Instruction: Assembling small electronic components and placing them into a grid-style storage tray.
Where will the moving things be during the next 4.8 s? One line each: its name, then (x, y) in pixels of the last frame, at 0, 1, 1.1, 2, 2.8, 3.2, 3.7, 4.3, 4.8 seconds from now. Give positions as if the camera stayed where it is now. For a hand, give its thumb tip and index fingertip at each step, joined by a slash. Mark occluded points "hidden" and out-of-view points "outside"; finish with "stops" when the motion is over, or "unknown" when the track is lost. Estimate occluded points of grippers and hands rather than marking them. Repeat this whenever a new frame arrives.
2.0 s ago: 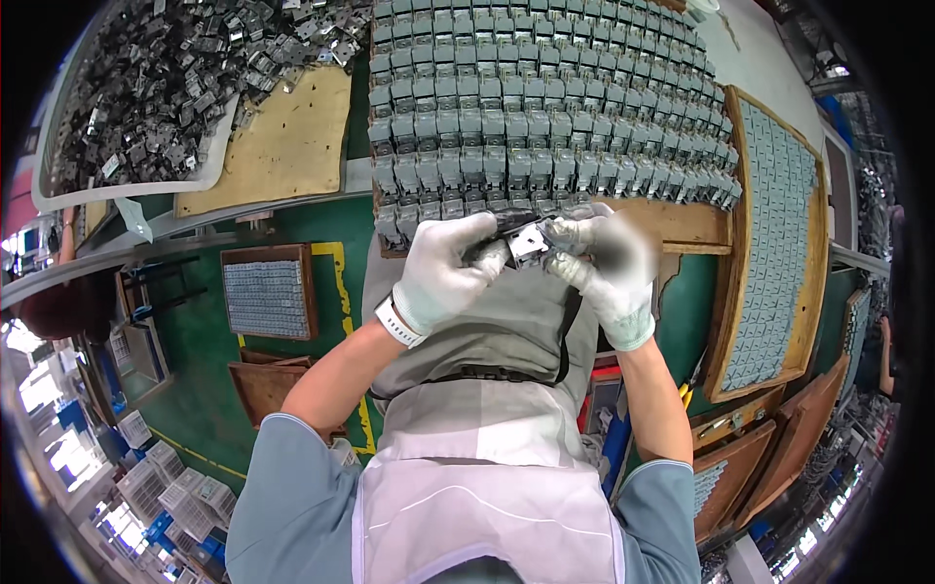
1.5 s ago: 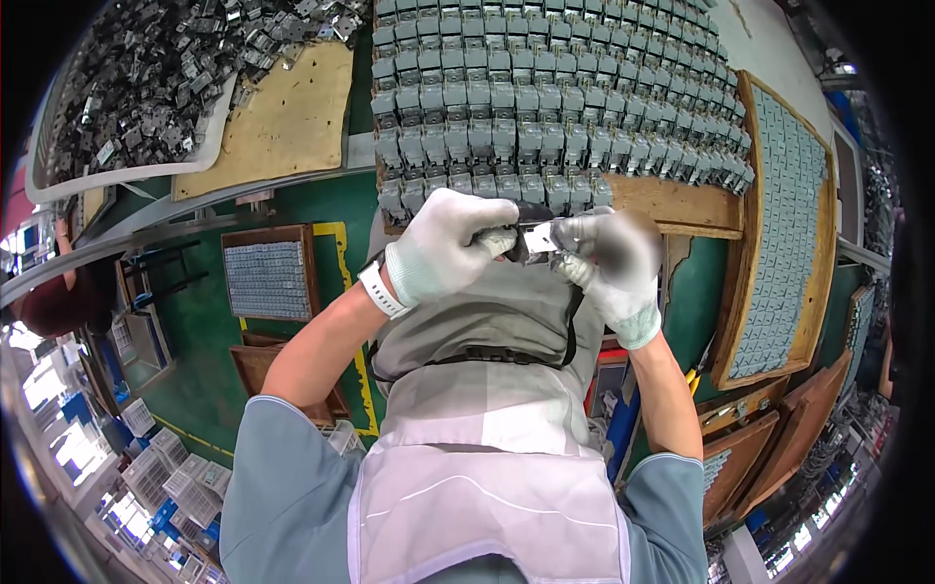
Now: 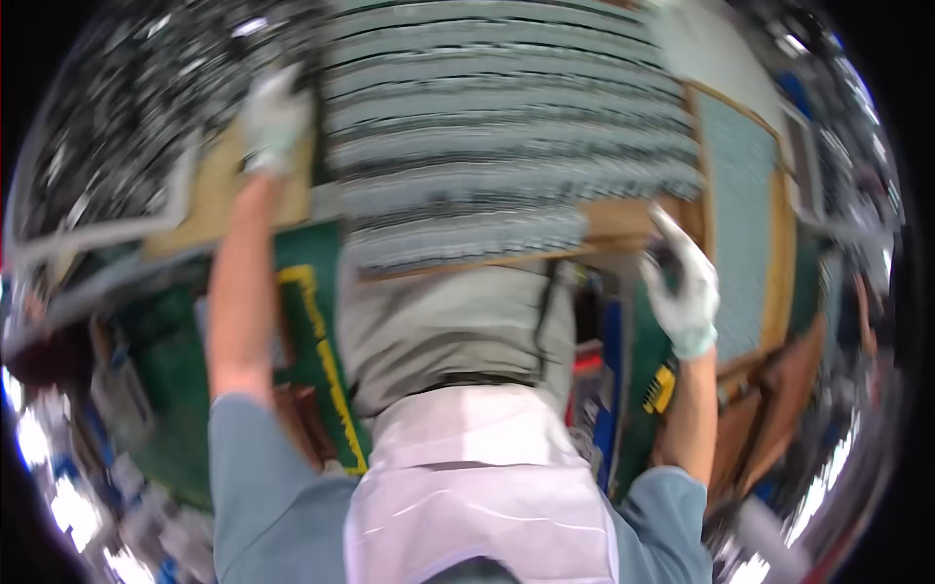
silver metal housing: hidden hidden hidden (483, 236) (503, 264) (521, 288) (573, 260) hidden hidden
gray plastic terminal block: hidden hidden hidden (519, 237) (529, 258) (544, 285) (589, 245) hidden hidden
left hand: (305, 89)/(297, 63) (303, 136)/(307, 101) (302, 133)/(307, 101) (487, 246)/(494, 216) (470, 265)/(487, 261) (486, 281)/(504, 273) (530, 268)/(547, 241) (290, 94)/(282, 68) (255, 165)/(252, 137)
right hand: (655, 256)/(658, 206) (785, 244)/(788, 237) (784, 240)/(786, 233) (526, 268)/(522, 218) (528, 287)/(547, 271) (530, 320)/(537, 258) (553, 297)/(587, 219) (611, 247)/(601, 191) (774, 245)/(786, 224)

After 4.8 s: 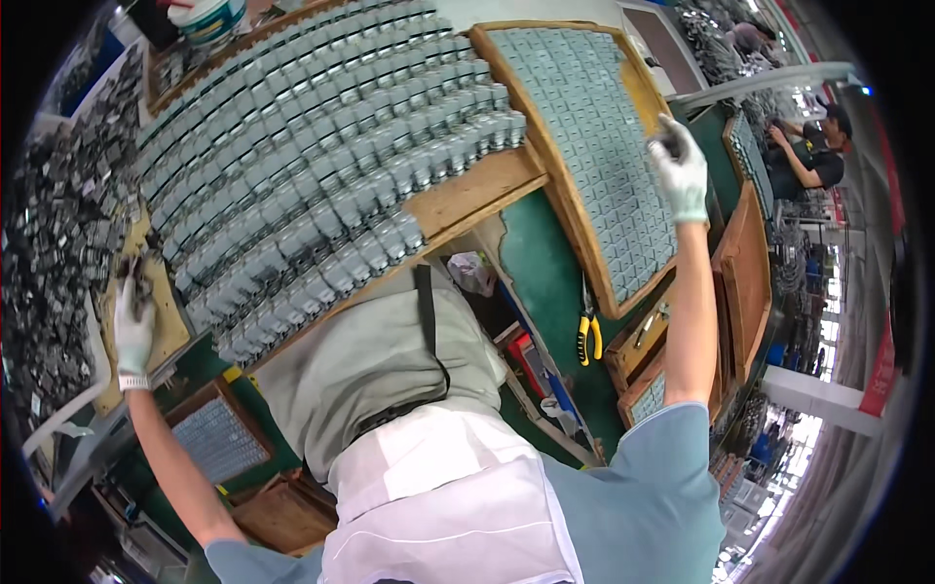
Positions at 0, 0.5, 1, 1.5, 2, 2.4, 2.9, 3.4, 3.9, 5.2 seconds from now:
silver metal housing: hidden (166, 292) (143, 311) (246, 283) (309, 293) (327, 303) (339, 307) (379, 308) (455, 203) hidden
gray plastic terminal block: hidden hidden hidden (384, 232) (332, 278) (336, 283) (358, 291) (398, 297) (465, 184) hidden
left hand: (143, 303)/(131, 279) (163, 301)/(141, 289) (154, 311)/(140, 294) (263, 309)/(255, 263) (309, 311)/(309, 277) (309, 311)/(314, 280) (308, 317)/(321, 305) (349, 311)/(351, 302) (353, 294)/(346, 276) (154, 258)/(139, 247)
right hand: (650, 143)/(655, 116) (647, 127)/(644, 129) (669, 121)/(663, 117) (391, 248)/(382, 206) (352, 303)/(334, 266) (352, 298)/(340, 264) (370, 317)/(370, 298) (389, 345)/(387, 274) (446, 224)/(453, 165) (654, 122)/(652, 123)

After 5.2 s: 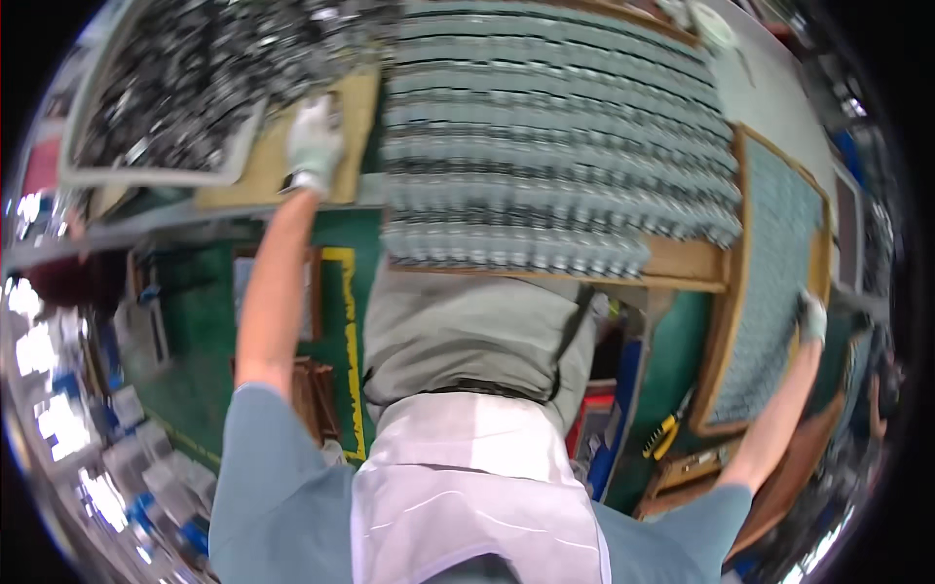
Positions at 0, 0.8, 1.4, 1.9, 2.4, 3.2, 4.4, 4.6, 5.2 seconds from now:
silver metal housing: hidden (418, 159) (520, 257) (523, 259) (533, 287) hidden hidden hidden hidden
gray plastic terminal block: hidden (632, 229) (544, 249) (548, 257) (557, 291) hidden hidden hidden hidden
silver metal housing: hidden hidden hidden hidden hidden hidden hidden (346, 135) (321, 140)
left hand: (331, 119)/(321, 100) (398, 181)/(410, 141) (490, 251)/(507, 233) (497, 249)/(506, 239) (503, 272)/(509, 270) (510, 233)/(513, 227) (310, 153)/(316, 127) (326, 155)/(330, 128) (332, 148)/(319, 127)
right hand: (799, 282)/(798, 283) (649, 255)/(645, 206) (546, 275)/(554, 245) (546, 285)/(559, 271) (529, 320)/(550, 262) (649, 277)/(656, 229) (789, 269)/(791, 266) (806, 275)/(804, 274) (795, 259)/(795, 250)

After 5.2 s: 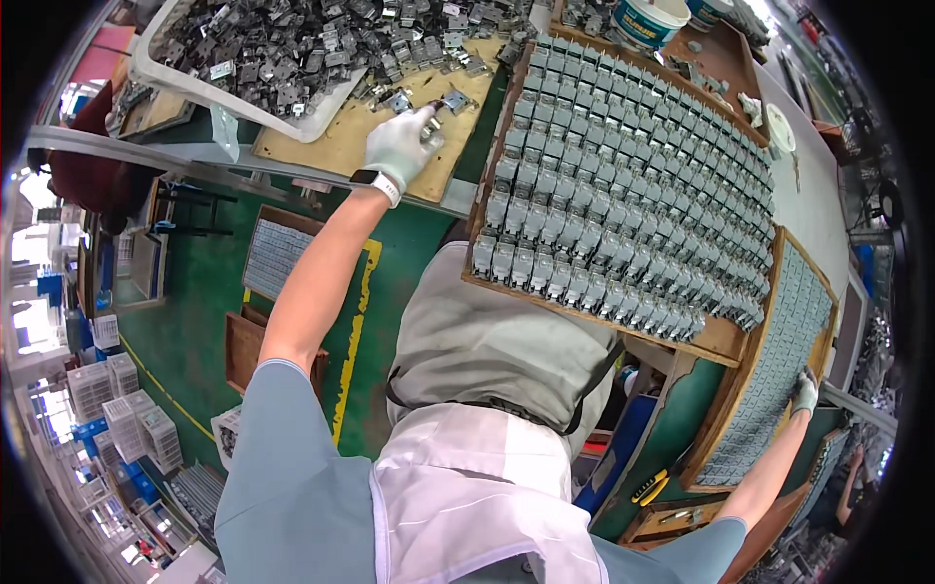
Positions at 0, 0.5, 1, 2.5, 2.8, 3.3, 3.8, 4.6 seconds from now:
silver metal housing: (431, 128) (434, 136) (499, 162) (582, 317) (589, 330) (629, 305) hidden hidden
gray plastic terminal block: hidden hidden (706, 316) (599, 320) (607, 333) (648, 304) hidden hidden
left hand: (441, 141)/(433, 115) (430, 149)/(427, 122) (501, 189)/(504, 148) (563, 311)/(578, 300) (563, 318)/(576, 310) (612, 314)/(628, 298) (604, 304)/(615, 289) (428, 115)/(449, 96)
right hand: (798, 366)/(800, 358) (814, 364)/(817, 361) (712, 329)/(715, 302) (593, 342)/(609, 332) (590, 354)/(608, 311) (623, 365)/(650, 307) (691, 346)/(706, 308) (805, 373)/(817, 367)

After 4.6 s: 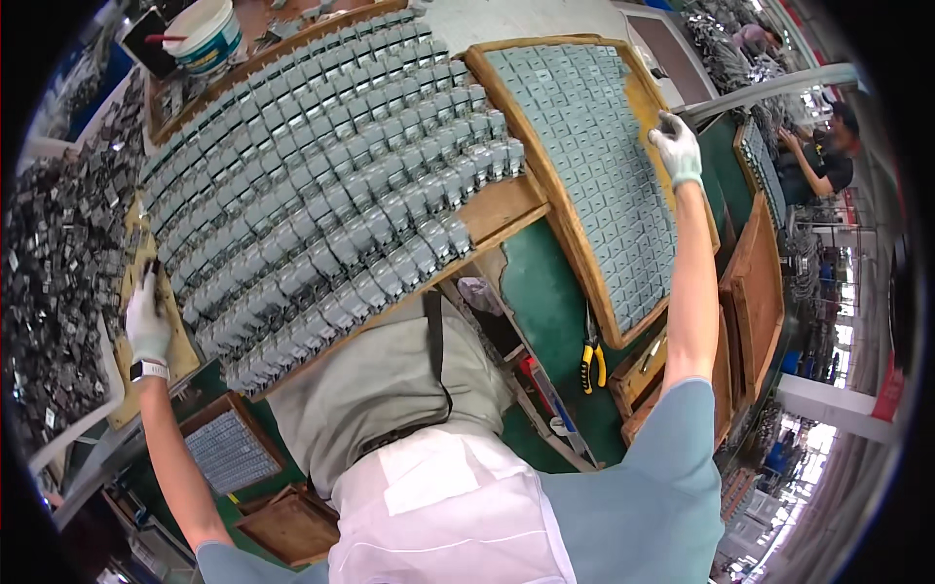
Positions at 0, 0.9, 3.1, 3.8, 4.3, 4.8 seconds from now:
silver metal housing: hidden (175, 307) (383, 339) hidden hidden hidden
left hand: (151, 300)/(148, 272) (169, 331)/(162, 307) (355, 348)/(356, 334) (278, 329)/(277, 316) (133, 328)/(125, 300) (140, 305)/(134, 289)
right hand: (646, 125)/(654, 108) (647, 107)/(643, 97) (394, 364)/(390, 295) (505, 229)/(472, 186) (599, 148)/(596, 116) (620, 99)/(619, 109)

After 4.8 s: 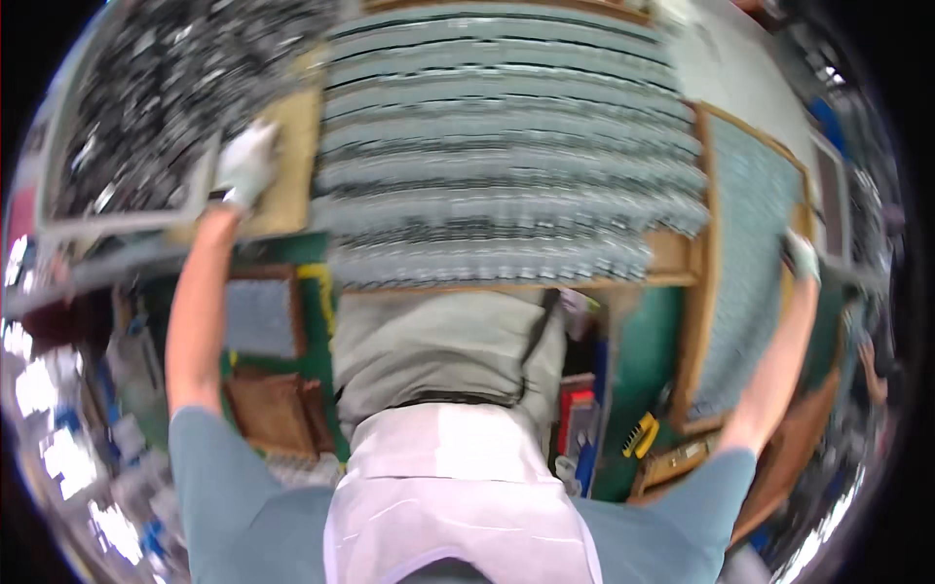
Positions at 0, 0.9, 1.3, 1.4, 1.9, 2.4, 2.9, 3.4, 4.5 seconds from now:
silver metal housing: hidden (286, 165) (358, 214) (407, 239) (455, 257) (461, 281) (463, 296) (508, 300) hidden
gray plastic terminal block: hidden hidden (564, 242) (505, 249) (489, 260) (479, 268) (488, 288) (531, 295) hidden
left hand: (263, 149)/(265, 132) (277, 178)/(275, 150) (367, 240)/(367, 190) (401, 266)/(406, 214) (445, 274)/(455, 237) (434, 286)/(456, 264) (436, 303)/(457, 286) (479, 304)/(500, 281) (257, 151)/(239, 133)
right hand: (777, 216)/(772, 224) (773, 227)/(776, 207) (575, 265)/(580, 222) (517, 270)/(520, 221) (495, 281)/(491, 235) (486, 300)/(487, 258) (479, 322)/(488, 274) (510, 337)/(539, 257) (731, 267)/(744, 226)

